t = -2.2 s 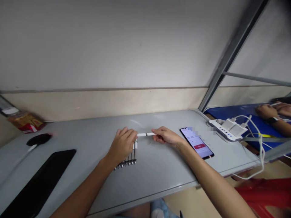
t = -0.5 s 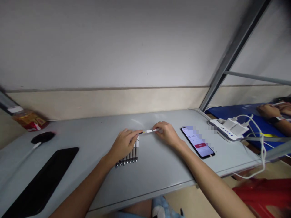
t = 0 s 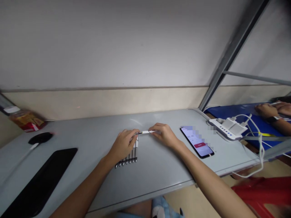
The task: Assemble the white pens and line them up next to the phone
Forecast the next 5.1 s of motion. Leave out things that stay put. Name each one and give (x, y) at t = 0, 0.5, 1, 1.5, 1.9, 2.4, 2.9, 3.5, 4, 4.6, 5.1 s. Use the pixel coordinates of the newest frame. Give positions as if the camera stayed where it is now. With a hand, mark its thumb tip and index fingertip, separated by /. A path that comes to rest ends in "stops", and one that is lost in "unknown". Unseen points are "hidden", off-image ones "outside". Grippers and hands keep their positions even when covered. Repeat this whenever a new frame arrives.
white pen with grey grip: (146, 132) (143, 134) (146, 130) (145, 131) (144, 133) (143, 133) (162, 125) (167, 126) (166, 125) (164, 131) (170, 142)
white pen with grey grip: (136, 147) (136, 147) (136, 147) (136, 147) (136, 147) (136, 147) (136, 147) (136, 147) (138, 147) (144, 147) (146, 147)
left hand: (137, 136)/(140, 134) (137, 136)/(139, 139) (134, 131)/(134, 135) (136, 133)/(135, 130) (134, 133)/(134, 137) (133, 131)/(133, 135) (139, 138)/(138, 142) (137, 142)/(138, 139) (141, 144)/(140, 141) (144, 147)/(145, 142) (149, 154)/(150, 151)
right hand: (153, 133)/(149, 132) (148, 136)/(145, 135) (151, 130)/(149, 130) (150, 131)/(148, 130) (150, 135)/(148, 136) (149, 133)/(149, 140) (164, 116)/(160, 117) (166, 115)/(164, 109) (165, 115)/(164, 110) (159, 122)/(158, 120) (164, 132)/(163, 129)

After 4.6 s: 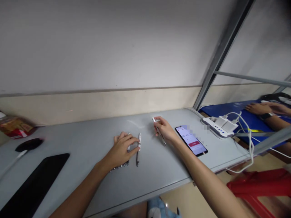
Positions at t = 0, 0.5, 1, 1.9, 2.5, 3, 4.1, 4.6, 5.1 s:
white pen with grey grip: (160, 131) (166, 142) hidden hidden hidden hidden hidden hidden hidden
white pen with grey grip: (139, 149) (141, 149) (141, 139) (135, 134) (136, 135) (136, 135) (142, 132) (138, 136) (139, 131)
left hand: (139, 148)/(140, 144) (145, 155)/(145, 152) (137, 144)/(139, 145) (126, 139)/(130, 141) (131, 138)/(133, 138) (131, 138)/(132, 139) (130, 138)/(135, 137) (132, 139)/(134, 141) (127, 132)/(130, 138)
right hand: (154, 123)/(153, 121) (160, 133)/(159, 130) (148, 137)/(144, 132) (143, 136)/(142, 133) (146, 133)/(146, 132) (146, 134)/(146, 137) (151, 130)/(147, 129) (144, 138)/(143, 135) (148, 129)/(147, 130)

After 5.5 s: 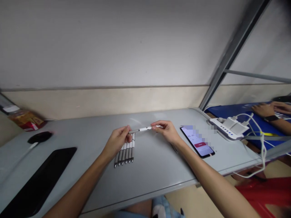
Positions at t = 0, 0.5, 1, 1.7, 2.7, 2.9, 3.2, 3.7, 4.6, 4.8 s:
white pen with grey grip: (144, 129) (144, 129) (142, 134) (165, 128) (171, 127) (174, 131) (174, 139) (172, 140) hidden hidden
white pen with grey grip: (133, 148) (133, 148) (133, 148) (133, 148) (133, 148) (133, 148) (133, 146) (135, 145) (142, 135) (143, 133)
left hand: (132, 128)/(133, 132) (133, 132)/(133, 130) (130, 136)/(132, 141) (134, 134)/(134, 135) (136, 139)/(135, 139) (137, 141)/(136, 141) (137, 141)/(137, 142) (138, 142)/(139, 142) (139, 138)/(141, 137) (138, 135)/(138, 136)
right hand: (152, 128)/(151, 126) (152, 128)/(150, 128) (149, 133)/(146, 133) (167, 114)/(164, 112) (166, 116)/(166, 117) (169, 122)/(167, 123) (169, 129)/(167, 129) (170, 130)/(167, 131) (151, 132)/(150, 135) (152, 128)/(154, 137)

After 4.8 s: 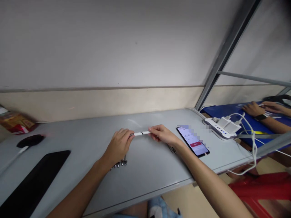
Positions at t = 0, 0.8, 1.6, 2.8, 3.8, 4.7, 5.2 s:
left hand: (134, 137)/(135, 137) (130, 134)/(130, 139) (134, 137)/(135, 138) (134, 137)/(134, 140) (134, 138)/(136, 140) (134, 138)/(135, 140) (129, 139)/(131, 144)
right hand: (149, 129)/(151, 138) (146, 134)/(146, 132) (149, 134)/(147, 136) (149, 135)/(144, 133) (148, 133)/(149, 137) (147, 134)/(147, 136) (145, 137)/(143, 138)

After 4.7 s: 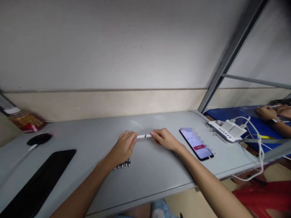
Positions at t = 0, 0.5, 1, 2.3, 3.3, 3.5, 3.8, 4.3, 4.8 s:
white pen with grey grip: (142, 136) (140, 138) (164, 129) (176, 135) (176, 142) (177, 146) (177, 146) (177, 146) hidden
white pen with grey grip: (126, 159) (126, 159) (126, 159) (130, 147) (135, 143) (139, 143) (144, 141) (150, 132) (145, 134)
left hand: (137, 139)/(139, 141) (132, 140)/(135, 145) (135, 137)/(136, 136) (135, 143)/(136, 141) (136, 144)/(138, 142) (139, 142)/(141, 141) (142, 142)/(143, 141) (132, 143)/(137, 139) (140, 141)/(141, 138)
right hand: (151, 136)/(150, 138) (149, 139)/(146, 139) (163, 119)/(160, 117) (170, 122)/(169, 123) (169, 127)/(169, 128) (160, 129)/(158, 125) (149, 137)/(150, 138) (159, 125)/(162, 132) (156, 127)/(159, 135)

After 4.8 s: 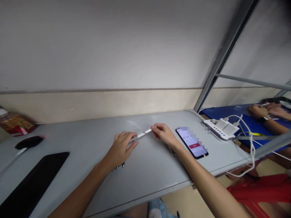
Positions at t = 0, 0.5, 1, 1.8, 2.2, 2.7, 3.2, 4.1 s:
left hand: (136, 142)/(138, 138) (128, 139)/(131, 145) (131, 138)/(132, 141) (133, 139)/(134, 141) (134, 140)/(133, 143) (132, 138)/(135, 137) (133, 139)/(135, 139) (133, 140)/(135, 141)
right hand: (152, 127)/(155, 135) (147, 133)/(150, 143) (147, 133)/(147, 137) (147, 136)/(146, 137) (149, 137)/(146, 136) (154, 133)/(150, 133) (153, 133)/(149, 133) (148, 136)/(148, 137)

